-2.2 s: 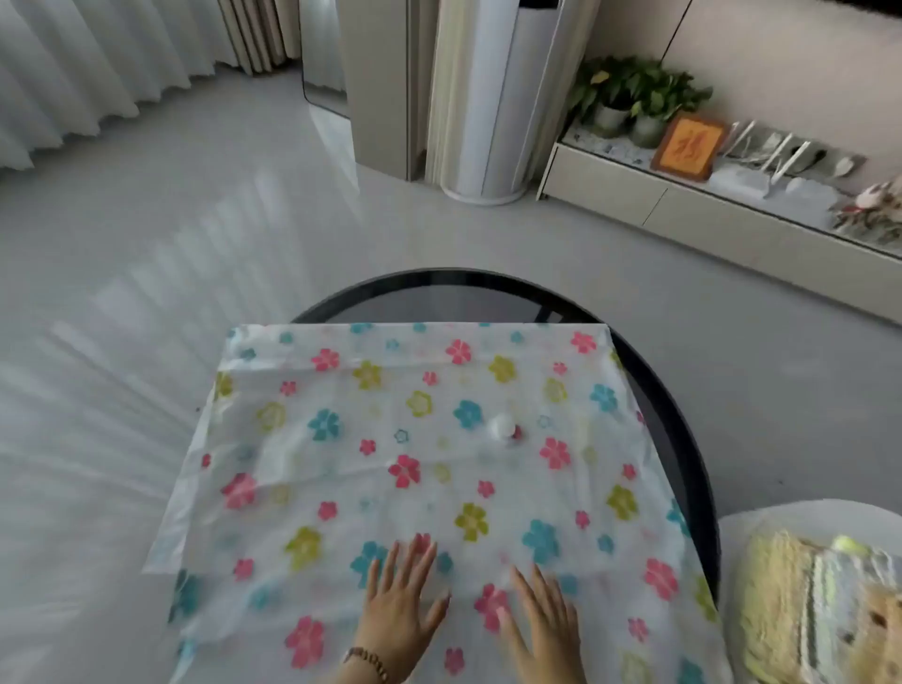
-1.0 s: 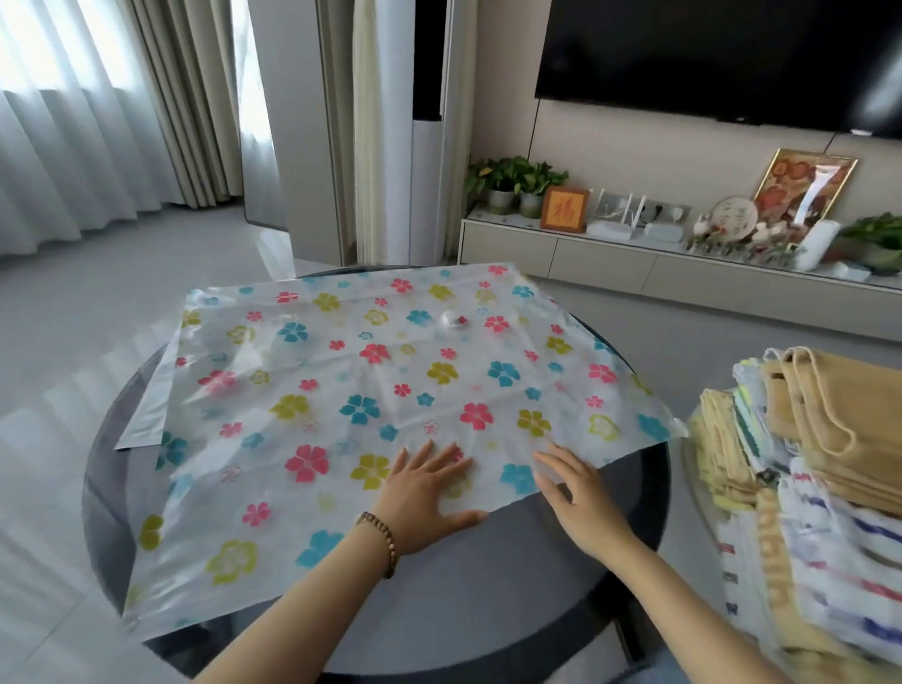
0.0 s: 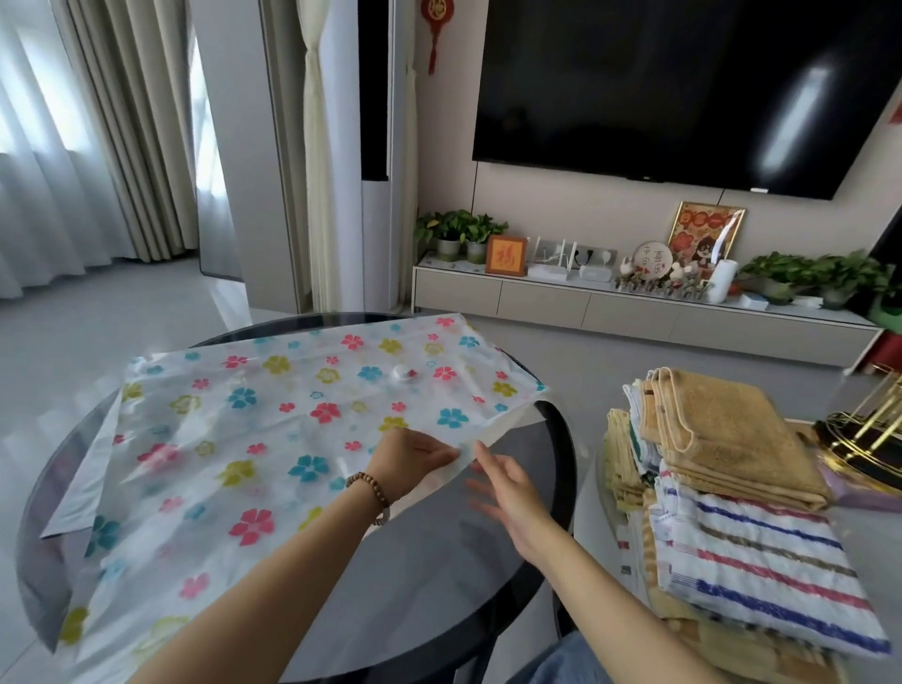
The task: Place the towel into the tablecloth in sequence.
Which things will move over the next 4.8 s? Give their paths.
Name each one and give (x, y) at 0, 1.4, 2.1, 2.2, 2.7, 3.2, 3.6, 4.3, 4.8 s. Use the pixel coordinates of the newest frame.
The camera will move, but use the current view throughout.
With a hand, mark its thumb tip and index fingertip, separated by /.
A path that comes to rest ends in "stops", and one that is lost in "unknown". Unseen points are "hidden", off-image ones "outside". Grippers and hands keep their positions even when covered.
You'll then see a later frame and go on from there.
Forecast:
floral plastic storage bag: (289, 437) (411, 425) (398, 426) (387, 427) (316, 466) (298, 485) (299, 483) (332, 434) (370, 448)
tan brown towel: (733, 434) (721, 437) (741, 401) (715, 389) (527, 501) (474, 463) (471, 451) (454, 386) (473, 383)
left hand: (458, 452)/(452, 459) (545, 352)/(547, 365) (540, 373)/(529, 375) (524, 363)/(516, 373) (457, 361)/(468, 381) (448, 352)/(459, 369) (439, 349)/(458, 368) (447, 355)/(468, 378) (487, 382)/(502, 402)
right hand: (473, 445)/(472, 457) (736, 409)/(773, 404) (799, 377)/(756, 369) (780, 369)/(731, 354) (550, 462)/(527, 455) (496, 424)/(488, 422) (454, 503)/(489, 444) (444, 421)/(454, 387) (703, 479)/(687, 457)

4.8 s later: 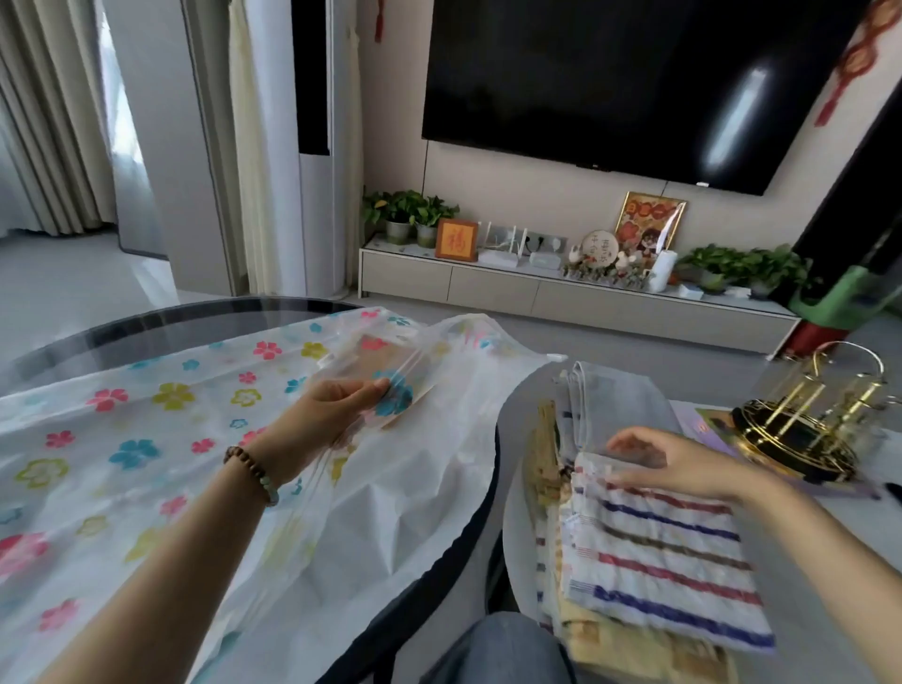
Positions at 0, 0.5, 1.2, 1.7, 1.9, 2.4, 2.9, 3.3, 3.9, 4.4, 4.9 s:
floral plastic storage bag: (240, 458) (261, 465) (253, 474) (235, 477) (198, 465) (173, 471) (196, 450) (251, 464) (292, 470) (276, 478) (253, 476)
white towel with red, blue and brown stripes: (662, 550) (665, 549) (654, 549) (643, 460) (465, 502) (359, 442) (375, 399) (392, 413) stops
blue striped towel: hidden hidden hidden (649, 561) (649, 561) (649, 561) (649, 561) (645, 547) (640, 543) (634, 543) (632, 542)
left hand: (385, 379)/(405, 401) (401, 393)/(420, 407) (392, 394)/(415, 418) (365, 366)/(382, 379) (339, 339)/(362, 357) (323, 336)/(342, 354) (343, 350)/(367, 370) (384, 374)/(410, 392) (400, 386)/(422, 401) (390, 384)/(404, 387) (364, 364)/(386, 374)
right hand: (610, 479)/(601, 454) (631, 510)/(650, 482) (599, 654)/(579, 527) (632, 379)/(622, 416) (476, 391)/(457, 408) (339, 562)/(328, 505) (352, 453)/(343, 435) (607, 506)/(639, 459) (649, 542)/(668, 548) (637, 540)/(702, 504) (632, 518)/(644, 502)

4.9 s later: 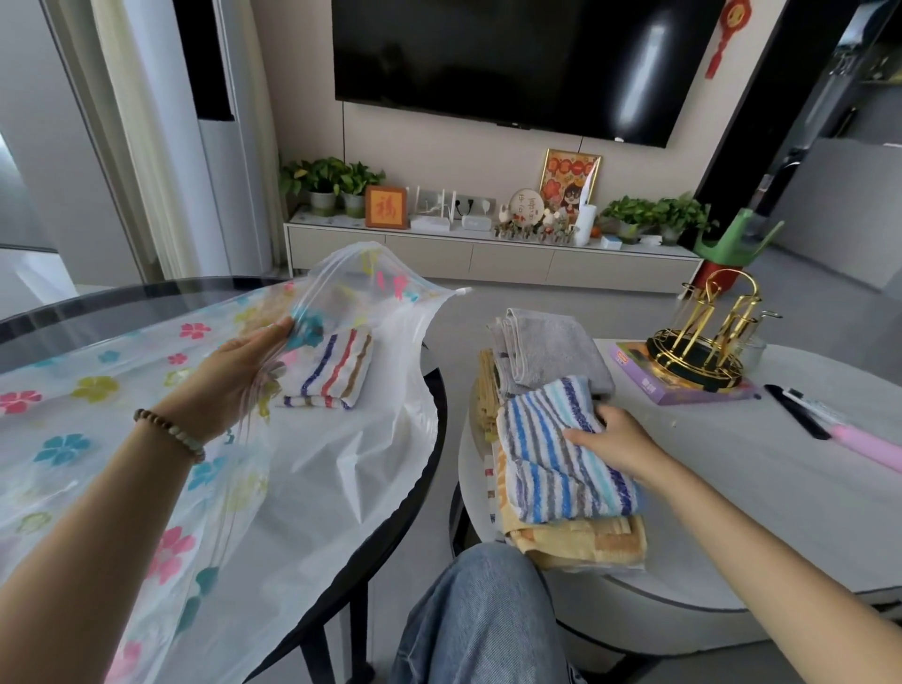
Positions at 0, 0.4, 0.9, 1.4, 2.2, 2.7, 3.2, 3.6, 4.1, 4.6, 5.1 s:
floral plastic storage bag: (197, 437) (132, 425) (142, 398) (202, 386) (227, 402) (178, 404) (157, 403) (219, 403) (261, 402) (255, 395) (198, 411)
blue striped towel: (561, 451) (339, 424) (334, 351) (361, 337) stops
gray towel: (552, 350) (552, 350) (552, 350) (552, 350) (547, 339) (363, 437) (301, 360) stops
yellow-green patterned towel: hidden hidden hidden hidden (543, 354) (543, 354) (543, 354) (543, 354) (540, 363) (540, 360) (473, 332)
left hand: (297, 319)/(321, 327) (257, 269)/(286, 283) (259, 282)/(283, 305) (319, 283)/(340, 303) (333, 293)/(343, 299) (297, 269)/(322, 277) (290, 259)/(314, 267) (340, 289)/(356, 296) (352, 298)/(361, 295) (336, 296)/(344, 299) (290, 252)/(309, 277)
right hand: (561, 432)/(570, 419) (336, 376)/(354, 349) (297, 401)/(296, 391) (460, 331)/(450, 334) (556, 325)/(569, 325) (363, 389)/(346, 384) (346, 353)/(358, 335) (531, 329)/(538, 319) (541, 347)/(581, 362) (546, 334)/(579, 344) (485, 295)/(465, 299)

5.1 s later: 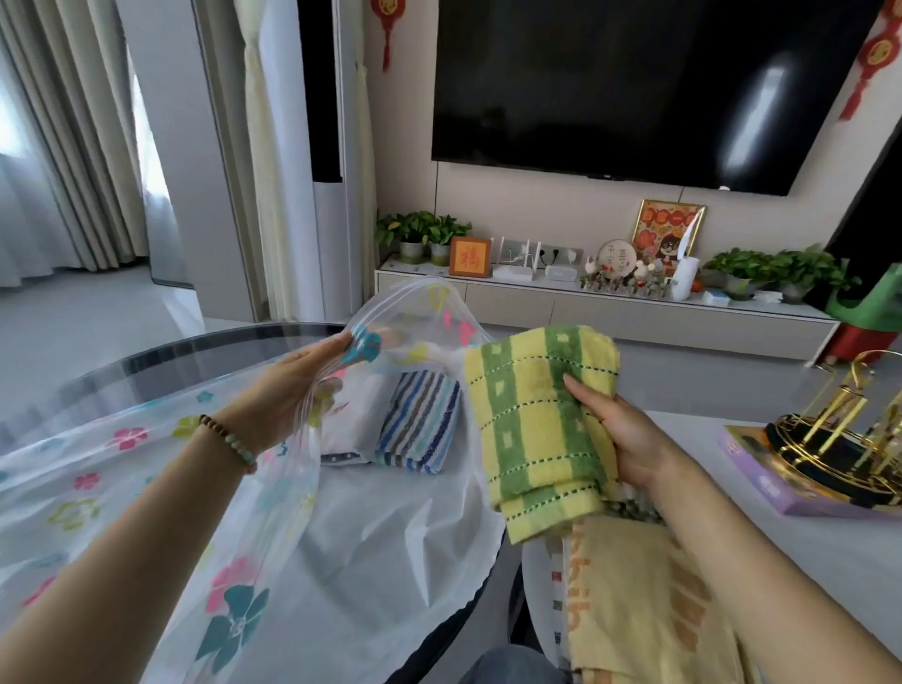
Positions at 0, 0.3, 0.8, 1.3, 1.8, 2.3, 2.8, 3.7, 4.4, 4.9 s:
floral plastic storage bag: (247, 487) (207, 498) (209, 490) (216, 491) (301, 477) (307, 471) (237, 497) (211, 475) (242, 478) (281, 471)
yellow-green patterned towel: (543, 423) (358, 440) (357, 446) (352, 396) stops
green, black and white striped towel: (634, 505) (634, 505) (634, 505) (634, 505) (624, 463) (638, 458) (444, 418) (337, 429) (273, 428) (273, 428)
yellow towel with orange lettering: hidden (562, 469) (562, 469) (562, 469) (562, 469) (562, 469) (562, 469) (562, 469) (562, 469) (603, 469)
left hand: (354, 327)/(372, 349) (319, 319)/(345, 338) (323, 334)/(347, 352) (355, 359)/(369, 378) (418, 377)/(419, 392) (400, 370)/(401, 405) (338, 344)/(357, 352) (302, 372)/(325, 391) (346, 365)/(363, 378) (384, 421)/(378, 406)
right hand: (560, 378)/(536, 379) (370, 405)/(361, 399) (327, 498)/(321, 473) (393, 466)/(380, 457) (571, 460)/(591, 452) (616, 439)/(621, 476) (468, 391)/(446, 417) (289, 468)/(289, 448) (559, 448)/(573, 434) (613, 453)/(651, 458)

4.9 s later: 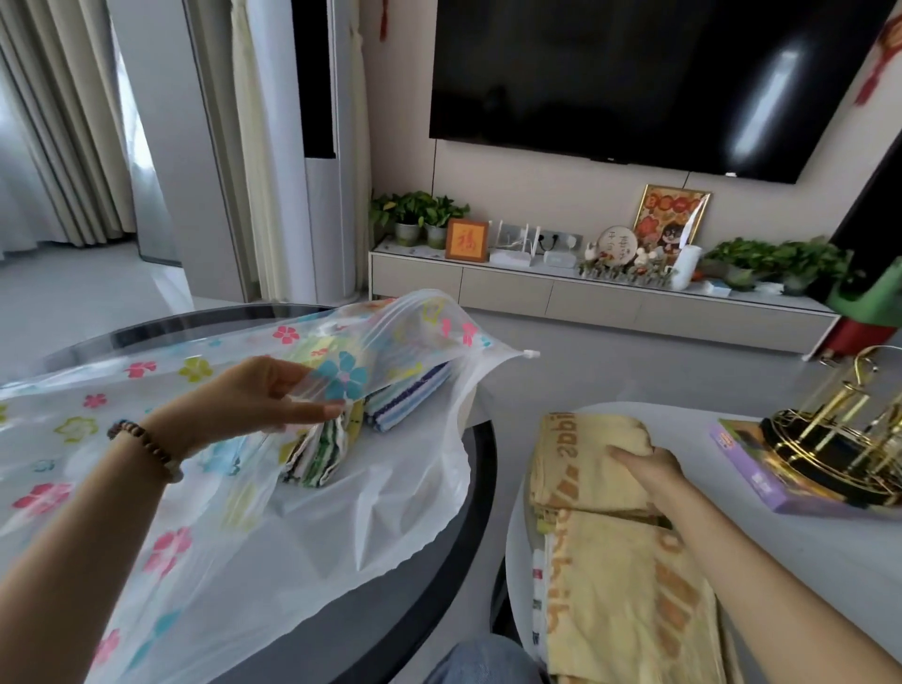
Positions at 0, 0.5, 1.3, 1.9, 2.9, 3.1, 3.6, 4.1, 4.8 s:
floral plastic storage bag: (233, 465) (169, 506) (106, 486) (108, 429) (149, 453) (173, 459) (236, 443) (235, 448) (170, 467)
yellow towel with orange lettering: (592, 463) (416, 479) (264, 490) (157, 454) (165, 412) stops
yellow towel with orange lettering: hidden hidden (551, 463) (551, 463) (551, 463) (551, 463) (592, 475) (554, 415) (281, 442)
left hand: (348, 413)/(348, 395) (246, 313)/(242, 308) (148, 330)/(129, 357) (55, 203)/(99, 230) (187, 311)/(221, 332) (253, 335)/(285, 358) (314, 342)/(323, 373) (304, 331)/(321, 357) (217, 296)/(248, 320)
right hand: (603, 447)/(643, 453) (451, 428)/(442, 394) (290, 457)/(299, 441) (191, 466)/(206, 403) (318, 472)/(317, 467) (492, 475)/(505, 481) (595, 479)/(632, 475) (574, 408)/(566, 384) (325, 456)/(354, 433)

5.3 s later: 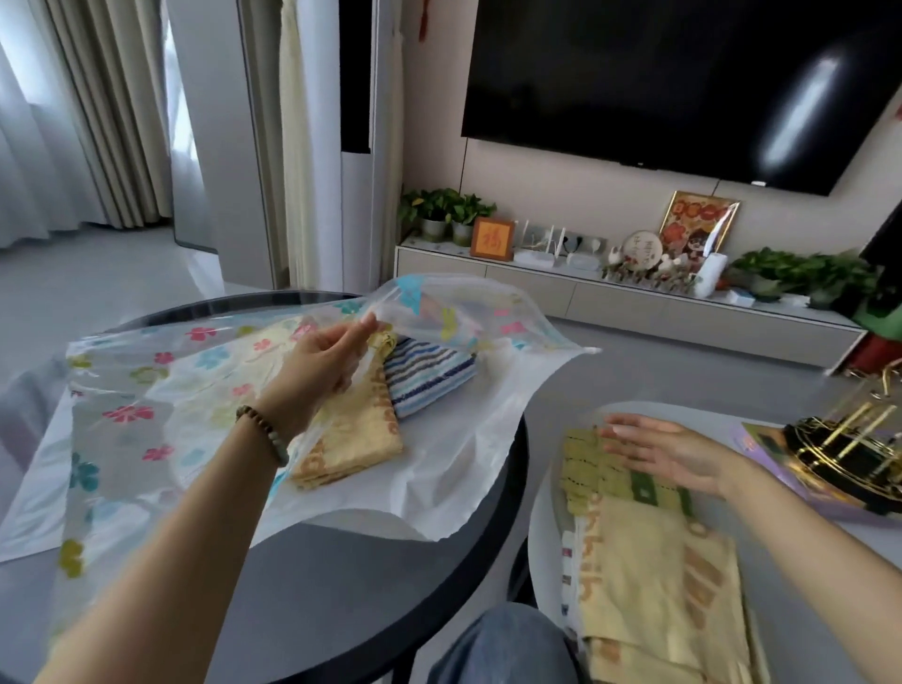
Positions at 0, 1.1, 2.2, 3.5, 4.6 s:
floral plastic storage bag: (289, 416) (320, 408) (260, 426) (342, 395) (278, 426)
yellow-green patterned towel: (620, 477) (624, 418) (349, 421) (348, 445) (348, 445)
yellow towel with orange lettering: hidden (630, 482) (630, 482) (619, 475) (314, 400)
left hand: (373, 313)/(390, 331) (391, 319)/(402, 338) (326, 287)/(355, 294) (397, 316)/(404, 318) (280, 269)/(309, 275)
right hand: (616, 436)/(603, 424) (629, 388)/(628, 380) (313, 447)/(309, 416) (623, 479)/(646, 489) (310, 376)/(365, 352)

